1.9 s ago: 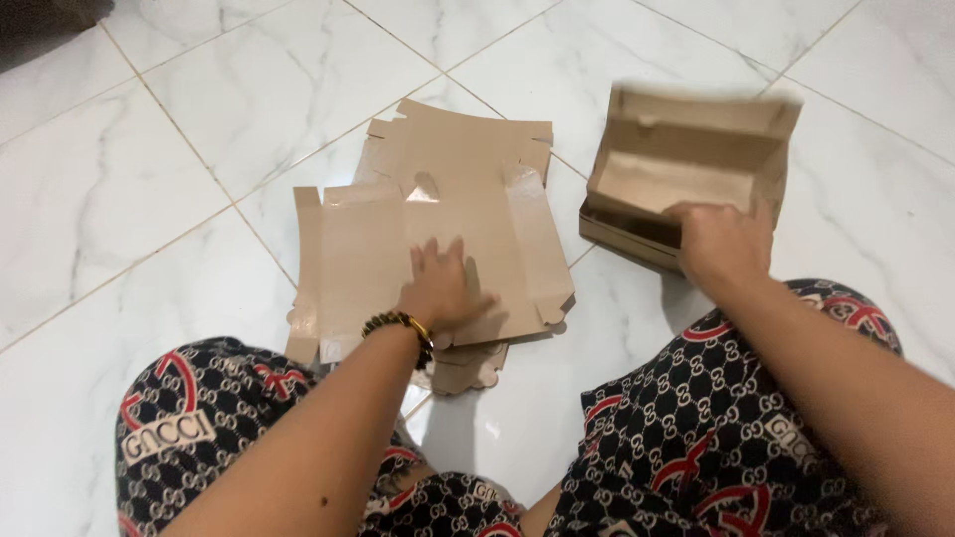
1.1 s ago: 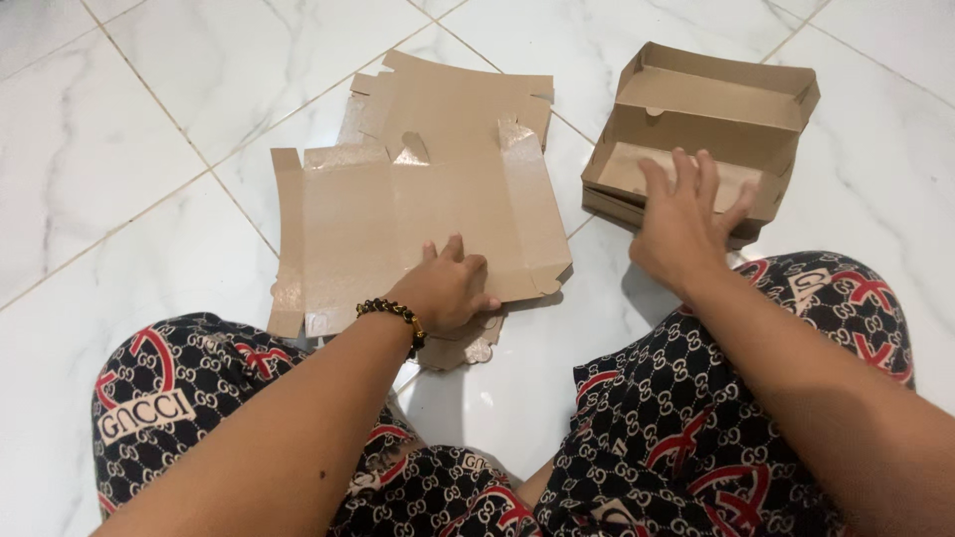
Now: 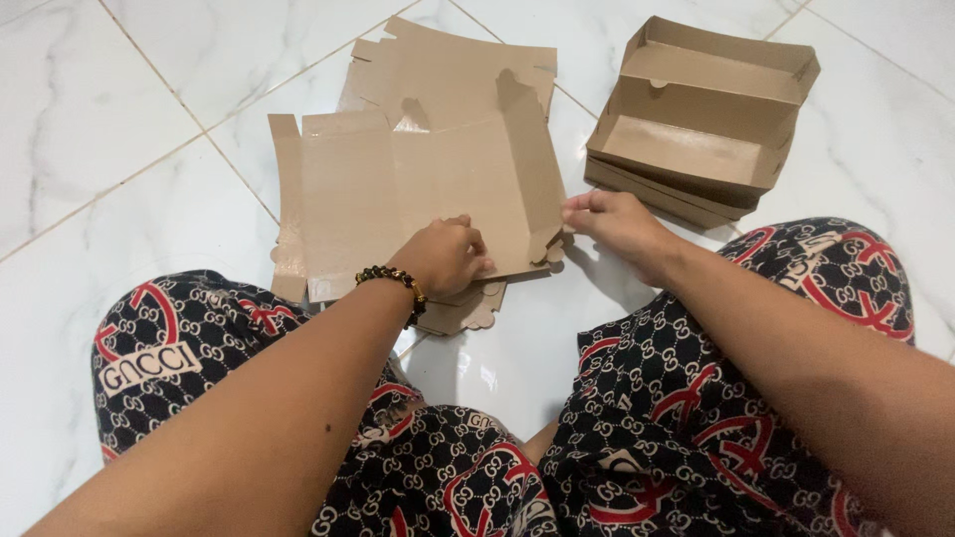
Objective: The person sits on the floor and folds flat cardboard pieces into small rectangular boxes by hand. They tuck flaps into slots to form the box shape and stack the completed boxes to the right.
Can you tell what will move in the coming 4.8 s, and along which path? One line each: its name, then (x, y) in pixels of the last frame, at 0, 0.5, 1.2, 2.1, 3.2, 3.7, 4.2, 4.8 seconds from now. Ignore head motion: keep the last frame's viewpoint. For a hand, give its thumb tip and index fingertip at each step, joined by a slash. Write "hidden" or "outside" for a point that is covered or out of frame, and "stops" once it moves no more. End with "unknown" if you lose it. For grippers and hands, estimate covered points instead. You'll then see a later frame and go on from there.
brown die-cut cardboard box blank: (418, 197) (454, 164) (449, 178) (394, 140) (279, 85) (325, 62) (348, 61) (353, 59)
left hand: (494, 265)/(478, 258) (503, 134)/(455, 151) (479, 175)/(469, 196) (521, 213)/(500, 189) (368, 126)/(379, 108) (419, 132)/(407, 109) (472, 142)/(476, 132) (452, 126)/(447, 104)
right hand: (568, 218)/(564, 215) (525, 223)/(523, 200) (530, 228)/(520, 220) (500, 125)/(480, 81) (414, 240)/(422, 154) (439, 176)/(456, 149) (482, 121)/(514, 125) (479, 119)/(481, 106)

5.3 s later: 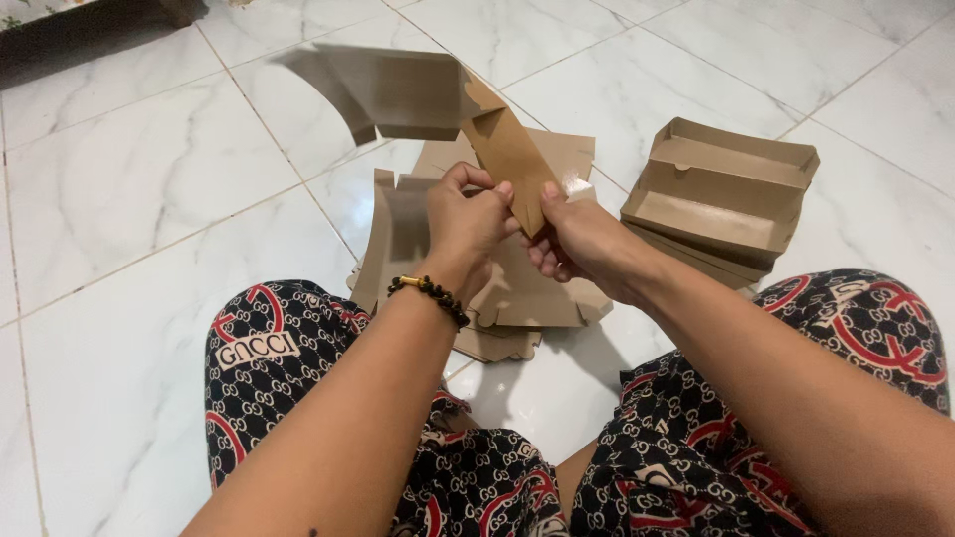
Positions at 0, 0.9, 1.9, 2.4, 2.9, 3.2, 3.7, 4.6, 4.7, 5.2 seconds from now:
brown die-cut cardboard box blank: (455, 119) (455, 125) (528, 205) (525, 209) (533, 201) (537, 200) (537, 202) (532, 164) (524, 167) (515, 169)
left hand: (505, 184)/(496, 186) (530, 172)/(525, 190) (518, 198)/(528, 191) (518, 192)/(523, 186) (532, 192)/(536, 186) (537, 188)/(541, 184) (539, 195)/(546, 194) (548, 175)/(546, 176) (541, 171)/(542, 179) (551, 161)/(541, 160)
right hand: (549, 182)/(531, 243) (569, 180)/(549, 229) (567, 202)/(536, 191) (573, 194)/(542, 180) (561, 167)/(561, 213) (556, 168)/(546, 204) (548, 184)/(538, 205) (564, 153)/(555, 175) (564, 149)/(553, 174) (560, 131)/(552, 172)

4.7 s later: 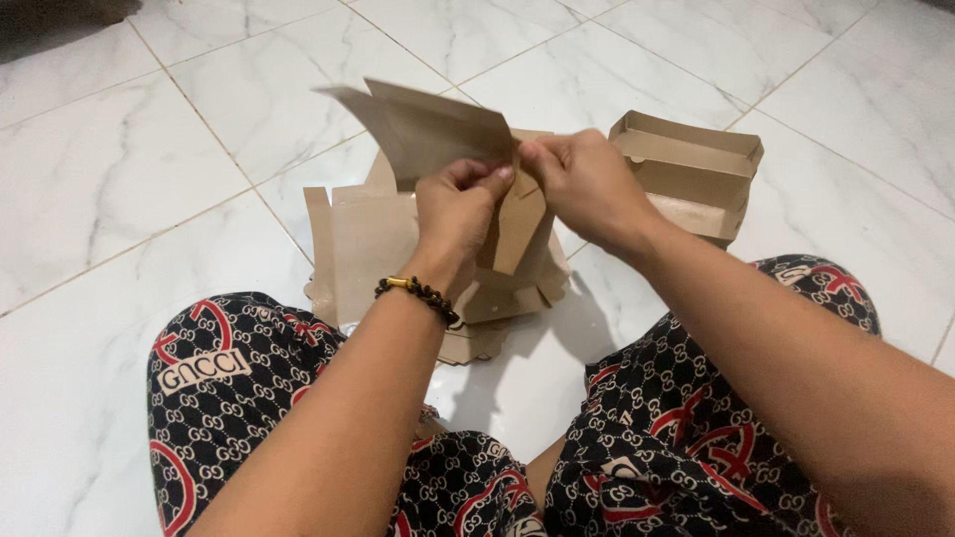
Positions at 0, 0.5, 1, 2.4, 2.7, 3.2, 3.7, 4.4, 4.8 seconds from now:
brown die-cut cardboard box blank: (489, 167) (480, 170) (567, 125) (491, 152) (470, 140) (457, 104) (476, 97) (487, 115) (489, 89)
left hand: (507, 170)/(508, 178) (516, 161)/(506, 160) (566, 205)/(569, 190) (393, 34)/(524, 104) (521, 119)/(511, 98) (436, 74)/(425, 74) (496, 104)/(493, 88) (506, 107)/(497, 97) (485, 97)/(489, 108)
right hand: (528, 148)/(519, 173) (523, 130)/(517, 171) (634, 92)/(579, 118) (538, 79)/(489, 88) (498, 193)/(487, 71) (510, 162)/(500, 119) (518, 89)/(527, 88) (528, 95)/(555, 92) (525, 115)/(524, 115)

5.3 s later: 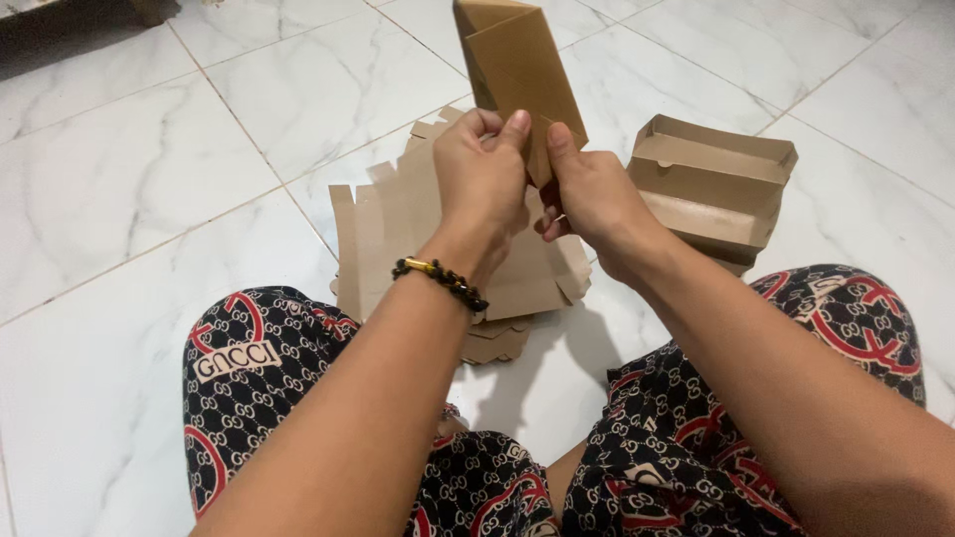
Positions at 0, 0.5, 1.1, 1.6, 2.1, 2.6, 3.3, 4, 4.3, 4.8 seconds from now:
brown die-cut cardboard box blank: (519, 104) (486, 200) (471, 233) (467, 252) (467, 260) (473, 255) (466, 255) (459, 239) (471, 247) (471, 245)
left hand: (521, 118)/(519, 142) (516, 196)/(518, 191) (520, 255)/(519, 266) (518, 246)/(523, 247) (516, 242)/(517, 242) (528, 237)/(526, 236) (510, 233)/(508, 216) (519, 224)/(517, 209) (522, 221)/(524, 207) (524, 223)/(528, 214)
right hand: (557, 121)/(541, 193) (539, 230)/(542, 248) (592, 217)/(586, 219) (564, 267)/(515, 228) (549, 268)/(542, 234) (545, 237)/(569, 204) (539, 227)/(548, 218) (541, 218)/(541, 185) (549, 212)/(535, 203) (551, 204)/(551, 205)

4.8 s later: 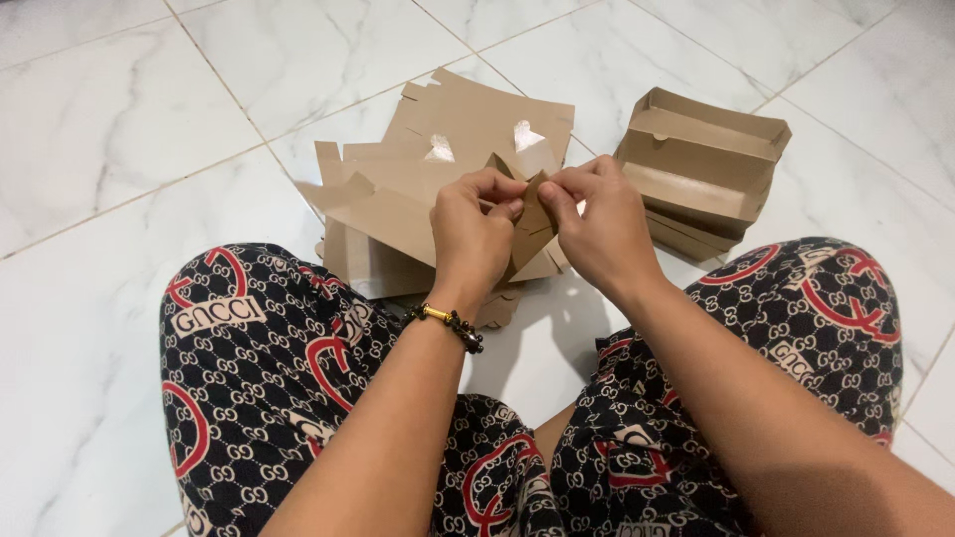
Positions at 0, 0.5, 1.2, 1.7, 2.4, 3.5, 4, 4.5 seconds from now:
brown die-cut cardboard box blank: (463, 224) (460, 228) (462, 219) (472, 157) (521, 189) (493, 224) (475, 213) (459, 213)
left hand: (517, 202)/(521, 194) (525, 191)/(528, 183) (519, 184)/(518, 181) (468, 164)/(470, 173) (437, 223)/(456, 237) (520, 190)/(488, 164) (502, 184)/(492, 191) (516, 192)/(515, 194)
right hand: (546, 184)/(545, 185) (551, 181)/(555, 185) (548, 197)/(563, 221) (576, 197)/(580, 216) (661, 145)/(649, 160) (547, 203)/(534, 169) (536, 194)/(539, 199) (533, 188)/(537, 200)

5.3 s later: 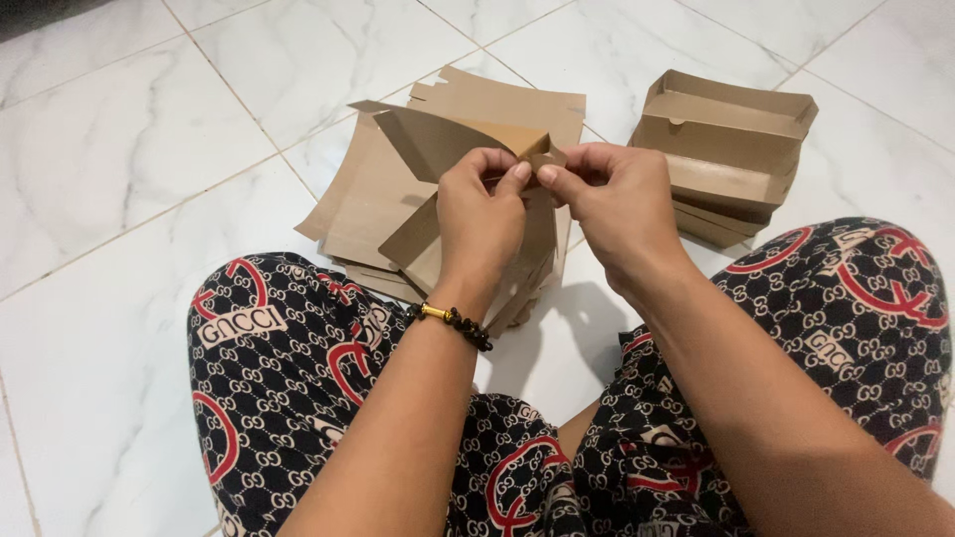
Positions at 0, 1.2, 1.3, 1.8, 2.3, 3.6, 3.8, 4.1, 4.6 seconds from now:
brown die-cut cardboard box blank: (470, 201) (469, 193) (467, 195) (469, 204) (469, 203) (529, 80) (523, 160) (496, 178) (470, 160)
left hand: (521, 164)/(520, 172) (531, 159)/(534, 155) (532, 166)/(536, 165) (518, 179)/(525, 183) (535, 164)/(549, 186) (507, 204)/(521, 183) (503, 264)/(521, 242) (524, 276)/(529, 276) (541, 195)/(545, 172)
right hand: (544, 169)/(545, 167) (560, 158)/(558, 165) (559, 162)/(557, 170) (548, 182)/(548, 181) (547, 187)/(540, 185) (567, 183)/(541, 185) (550, 226)/(544, 214) (528, 255)/(525, 267) (538, 261)/(528, 218)

